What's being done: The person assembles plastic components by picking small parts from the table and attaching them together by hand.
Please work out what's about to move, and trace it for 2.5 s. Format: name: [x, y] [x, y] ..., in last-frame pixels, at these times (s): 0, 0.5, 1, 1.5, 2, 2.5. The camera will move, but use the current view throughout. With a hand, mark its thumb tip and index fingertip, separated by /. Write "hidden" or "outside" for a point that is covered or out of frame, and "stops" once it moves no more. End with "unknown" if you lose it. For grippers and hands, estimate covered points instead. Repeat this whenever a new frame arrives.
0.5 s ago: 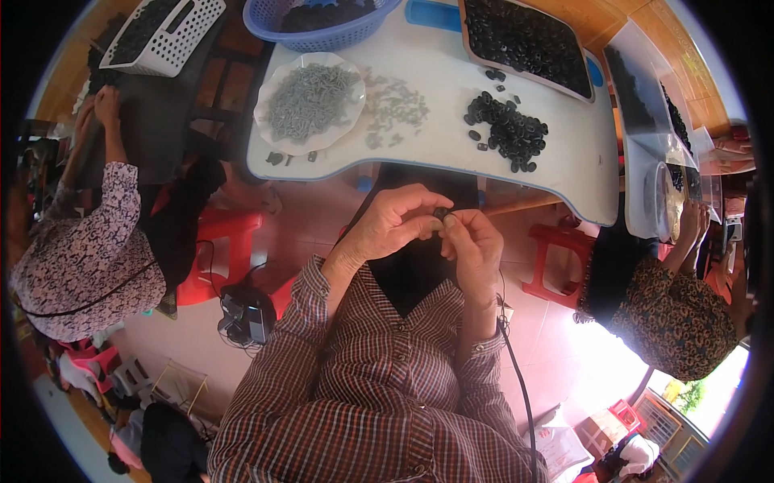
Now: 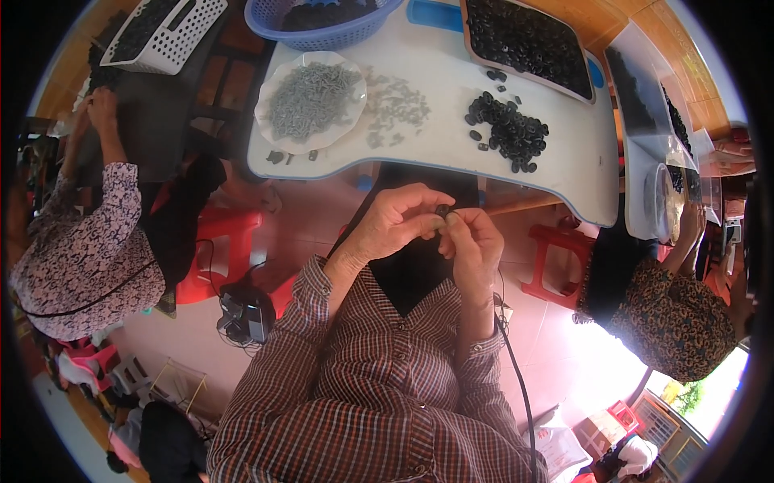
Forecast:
small black plastic component: [443, 211] [442, 214] [441, 217] [442, 228] [384, 102] [326, 3]
left hand: [440, 220]/[448, 203] [440, 222]/[447, 206] [439, 225]/[447, 211] [440, 235]/[447, 225] [434, 203]/[441, 186] [351, 6]/[336, 1]
right hand: [453, 217]/[449, 220] [455, 219]/[448, 222] [452, 220]/[449, 223] [449, 228]/[449, 232] [457, 211]/[444, 217] [441, 211]/[433, 213]

